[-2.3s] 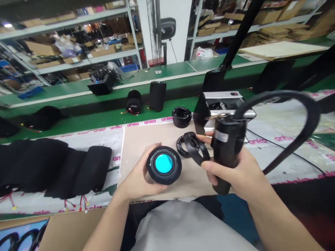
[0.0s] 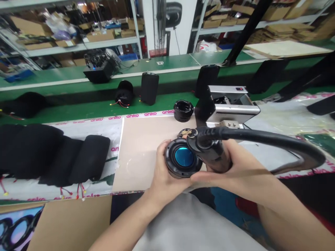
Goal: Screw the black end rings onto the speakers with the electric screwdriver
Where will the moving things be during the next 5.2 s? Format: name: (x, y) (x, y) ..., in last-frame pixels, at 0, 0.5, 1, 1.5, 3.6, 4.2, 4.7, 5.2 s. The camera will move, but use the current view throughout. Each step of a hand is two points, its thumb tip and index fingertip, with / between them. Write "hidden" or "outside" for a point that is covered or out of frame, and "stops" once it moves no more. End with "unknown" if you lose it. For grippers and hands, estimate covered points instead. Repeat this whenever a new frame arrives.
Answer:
black electric screwdriver: hidden hidden hidden outside hidden (302, 84) hidden hidden
black cylindrical speaker with blue end: (183, 159) (185, 158) (182, 157) (212, 162) (204, 157) (212, 157) (207, 152) (206, 150)
black end ring: (183, 158) (185, 157) (183, 157) (212, 162) (204, 157) (212, 156) (207, 152) (206, 149)
left hand: (198, 178)/(169, 142) (203, 183)/(171, 140) (201, 176)/(181, 135) (222, 177)/(214, 140) (215, 169)/(203, 136) (241, 187)/(204, 136) (231, 179)/(203, 132) (239, 183)/(206, 134)

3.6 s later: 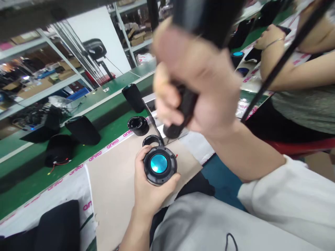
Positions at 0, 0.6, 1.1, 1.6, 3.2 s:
black cylindrical speaker with blue end: (160, 166) (159, 165) (160, 160) (157, 159) (162, 159)
black end ring: (160, 165) (159, 164) (160, 159) (157, 158) (162, 158)
left hand: (174, 169)/(150, 148) (185, 181)/(150, 147) (185, 173)/(151, 143) (187, 176)/(153, 143) (184, 172)/(155, 142)

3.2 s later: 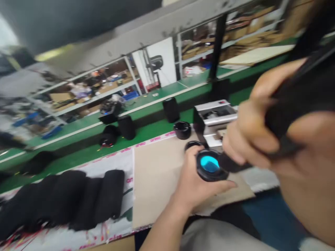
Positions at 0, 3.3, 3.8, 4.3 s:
black cylindrical speaker with blue end: hidden (118, 127) (129, 136) (145, 150)
black speaker with loose wires: (108, 135) (140, 126) stops
left hand: (239, 188)/(205, 148) (146, 115)/(141, 115) unknown

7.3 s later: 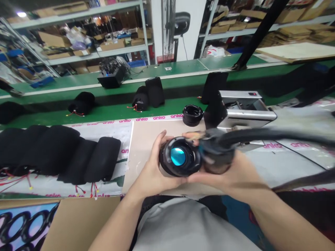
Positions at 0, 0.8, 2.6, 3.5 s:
black electric screwdriver: (216, 155) (224, 141) hidden outside
black cylindrical speaker with blue end: (177, 158) (174, 158) (178, 158) (212, 163)
black end ring: (182, 156) (188, 152) (182, 157) (202, 163)
left hand: (189, 180)/(166, 130) (186, 180)/(178, 138) (192, 186)/(176, 136) (227, 184)/(208, 143)
right hand: (185, 172)/(190, 139) (199, 170)/(192, 132) unknown

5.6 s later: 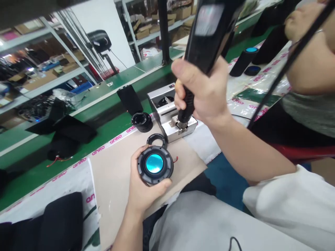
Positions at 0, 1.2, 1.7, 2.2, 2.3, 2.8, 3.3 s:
black electric screwdriver: (204, 45) hidden hidden (238, 17) (201, 67) (218, 44) hidden
black cylindrical speaker with blue end: (155, 166) (155, 161) (155, 161) (154, 162) (153, 163) (155, 164) (163, 160)
black end ring: (155, 165) (155, 160) (154, 160) (153, 161) (153, 162) (155, 164) (163, 160)
left hand: (172, 177)/(147, 149) (173, 176)/(150, 149) (164, 171)/(152, 152) (170, 177)/(145, 147) (169, 176)/(145, 148) (172, 180)/(146, 148) (174, 179)/(151, 148)

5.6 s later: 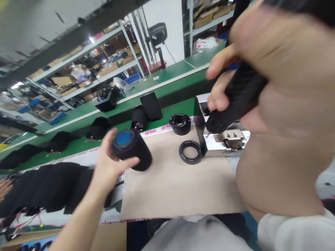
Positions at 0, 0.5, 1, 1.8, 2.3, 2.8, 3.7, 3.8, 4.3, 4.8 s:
black electric screwdriver: (262, 66) (184, 148) (200, 151) (185, 170) (158, 173) (162, 171) (172, 168) (174, 164) (172, 165) (174, 168)
black cylindrical speaker with blue end: (132, 149) (157, 169) (154, 170) (154, 176) (155, 185) (157, 178) (157, 180) (158, 180) (155, 182) (152, 181)
black end ring: (191, 151) (185, 157) (182, 157) (165, 167) (146, 187) (156, 176) (153, 181) (154, 181) (154, 181) (151, 181)
left hand: (138, 157)/(117, 129) (170, 183)/(146, 155) (161, 190)/(148, 154) (171, 191)/(143, 160) (165, 200)/(161, 169) (167, 205)/(154, 155) (169, 207)/(152, 153) (169, 208)/(152, 154) (168, 216)/(153, 157) (171, 215)/(151, 161)
right hand: (185, 119)/(193, 110) (181, 158)/(185, 144) (178, 154)/(189, 140) (161, 179)/(171, 155) (166, 186)/(134, 165) unknown

